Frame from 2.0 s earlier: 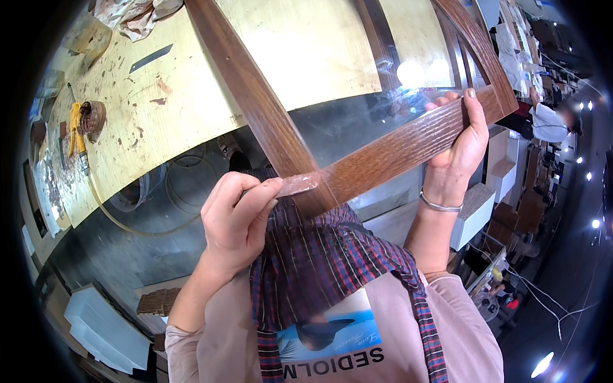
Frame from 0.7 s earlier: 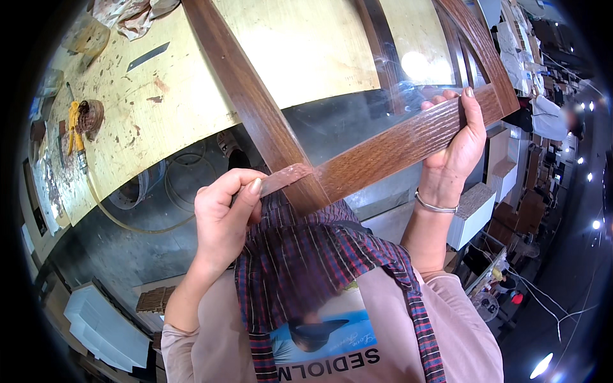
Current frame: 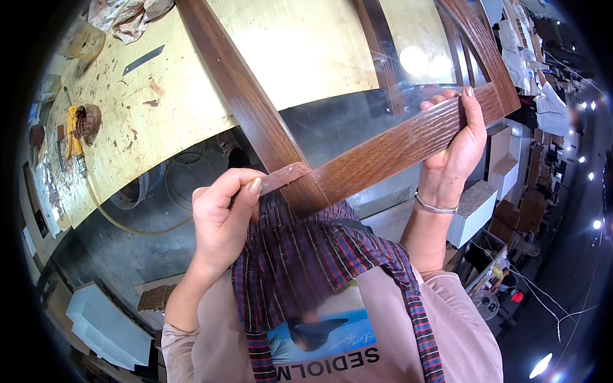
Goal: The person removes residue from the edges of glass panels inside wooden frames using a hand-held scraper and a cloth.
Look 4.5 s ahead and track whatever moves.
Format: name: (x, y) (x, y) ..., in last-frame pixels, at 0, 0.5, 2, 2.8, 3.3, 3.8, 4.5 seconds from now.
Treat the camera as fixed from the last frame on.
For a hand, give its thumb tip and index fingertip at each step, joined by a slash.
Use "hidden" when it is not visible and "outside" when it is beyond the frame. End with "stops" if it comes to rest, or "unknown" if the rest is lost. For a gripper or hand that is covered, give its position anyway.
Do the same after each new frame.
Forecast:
brown wooden frame with glass panel: (341, 65) (343, 62) outside (355, 11) (330, 40) (337, 71) (348, 78)
putty-stained brown spatula: (280, 178) (281, 175) (77, 125) (75, 134) stops
thin grey metal scraper blade: (144, 59) (144, 59) (144, 59) (176, 137) (295, 173) (303, 178) (305, 187)
left hand: (255, 180)/(264, 182) (259, 178)/(266, 180) (75, 124)/(72, 119) (178, 148)/(170, 131) (285, 180)/(281, 182) (300, 187)/(295, 194) (308, 185)/(303, 191)
right hand: (469, 92)/(457, 89) (470, 92)/(457, 91) (483, 97)/(471, 95) (488, 86)/(471, 81) (490, 92)/(472, 87) (486, 103)/(465, 96) (483, 100)/(458, 95)

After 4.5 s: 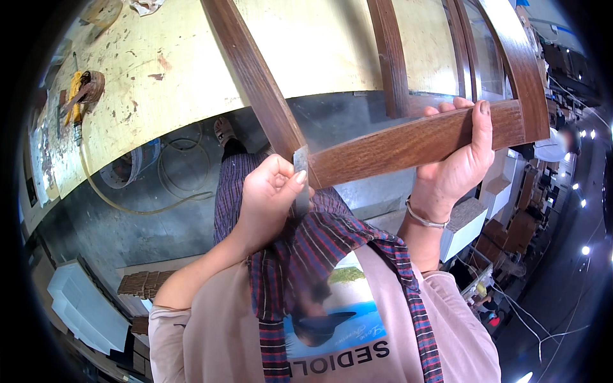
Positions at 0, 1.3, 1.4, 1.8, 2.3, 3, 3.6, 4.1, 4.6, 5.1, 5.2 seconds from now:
brown wooden frame with glass panel: (369, 53) (350, 61) (332, 58) (299, 41) (271, 46) (253, 38) (262, 35) stops
thin grey metal scraper blade: (302, 177) (290, 172) (271, 140) (210, 95) (202, 110) (207, 134) (195, 135) (206, 137) (199, 123) (205, 126) (210, 130)
left hand: (305, 175)/(299, 181) (271, 175)/(279, 165) (258, 148)/(262, 140) (201, 103)/(206, 93) (192, 116)/(200, 108) (195, 130)/(198, 130) (193, 137)/(197, 139) (197, 136)/(199, 137) (195, 131)/(197, 131) (195, 132)/(204, 132) (194, 132)/(206, 132)
right hand: (488, 106)/(464, 100) (453, 104)/(442, 104) (439, 100)/(427, 102) (375, 99)/(358, 102) (340, 103)/(318, 109) (330, 66)/(366, 52) (342, 56)/(361, 45) stops

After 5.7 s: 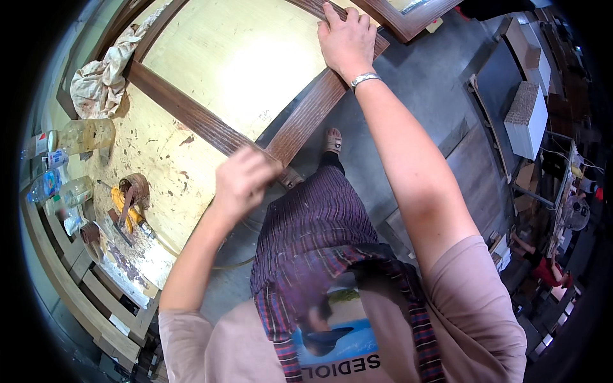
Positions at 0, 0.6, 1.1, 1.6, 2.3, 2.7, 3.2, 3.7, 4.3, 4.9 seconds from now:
thin grey metal scraper blade: (278, 170) (228, 126) (225, 119) (225, 119) (225, 119) (225, 118) (223, 117) (223, 113) (219, 114) (225, 117)
left hand: (266, 176)/(277, 168) (223, 128)/(221, 131) (223, 124)/(222, 125) (223, 121)/(221, 125) (223, 124)/(221, 125) (224, 123)/(223, 125) (226, 120)/(223, 126) (223, 117)/(221, 120) (220, 119)/(218, 123) (226, 124)/(223, 127)
right hand: (323, 22)/(332, 4) (260, 161)/(263, 150) (261, 148)/(262, 141) (263, 146)/(261, 142) (256, 148)/(258, 140) (261, 143)/(259, 140) (247, 148)/(252, 144) (244, 148)/(251, 143) (255, 136)/(253, 132) (307, 39)/(336, 15)

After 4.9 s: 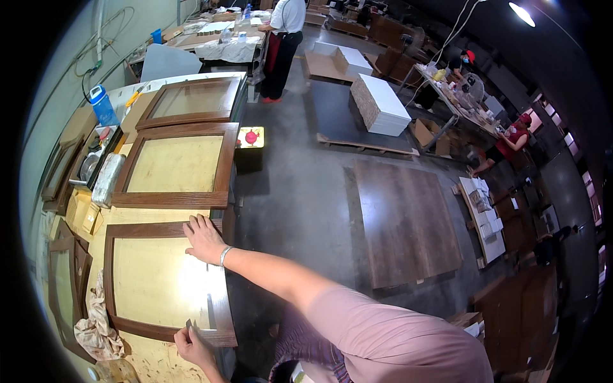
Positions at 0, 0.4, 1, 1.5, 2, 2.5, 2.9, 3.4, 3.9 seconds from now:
thin grey metal scraper blade: (189, 327) (208, 334) (221, 326) (199, 339) (179, 350) (161, 358) stops
left hand: (191, 330)/(192, 332) (206, 336)/(202, 331) (216, 337)/(214, 329) (220, 343)/(222, 338) (234, 342)/(235, 338) (179, 371)/(178, 370) outside outside outside
right hand: (187, 252)/(186, 224) (185, 248)/(183, 222) (185, 242)/(184, 219) (186, 241)/(184, 217) (185, 242)/(184, 218) (188, 238)/(184, 215) stops

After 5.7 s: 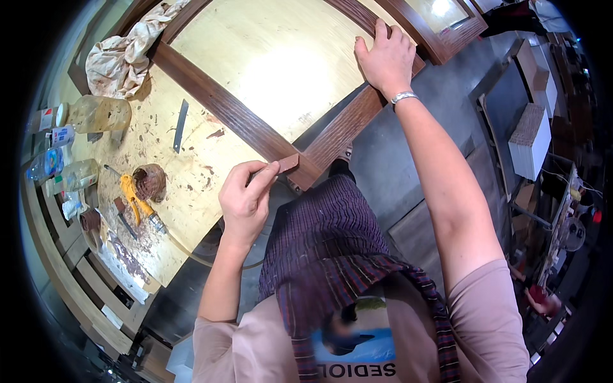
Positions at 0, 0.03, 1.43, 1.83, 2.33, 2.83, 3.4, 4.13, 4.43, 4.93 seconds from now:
putty-stained brown spatula: (285, 165) (286, 165) (291, 164) (291, 164) (285, 160) (285, 159) (291, 159) (289, 163) (292, 160) (287, 148)
left hand: (269, 176)/(274, 164) (269, 176)/(276, 164) (275, 175)/(281, 165) (275, 174)/(280, 165) (270, 165)/(274, 161) (271, 164)/(274, 159) (276, 174)/(282, 163) (276, 177)/(284, 166) (279, 173)/(281, 162) (272, 148)/(276, 142)

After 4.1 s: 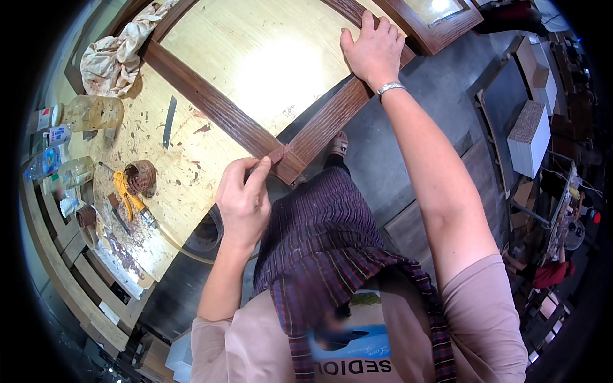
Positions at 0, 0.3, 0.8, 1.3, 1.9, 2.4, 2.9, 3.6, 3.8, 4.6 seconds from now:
putty-stained brown spatula: (273, 157) (277, 154) (272, 142) (272, 138) (267, 143) (130, 186) hidden hidden hidden hidden
stained white cloth: (109, 66) (109, 66) (109, 66) (109, 66) (109, 66) (109, 66) (98, 57) (123, 4) (191, 36) (282, 109)
left hand: (260, 171)/(267, 160) (264, 167)/(265, 156) (257, 142)/(261, 136) (254, 133)/(257, 128) (256, 142)/(263, 139) (124, 190)/(123, 185) (132, 68)/(126, 63) (101, 28)/(104, 16) (135, 76)/(142, 59) (278, 142)/(297, 118)
right hand: (345, 31)/(370, 13) (346, 31)/(371, 13) (345, 31)/(369, 12) (347, 29)/(369, 12) (345, 32)/(369, 13) (351, 30)/(373, 11) (352, 37)/(376, 18) (345, 44)/(369, 26) (346, 42)/(372, 20) (349, 56)/(346, 60)

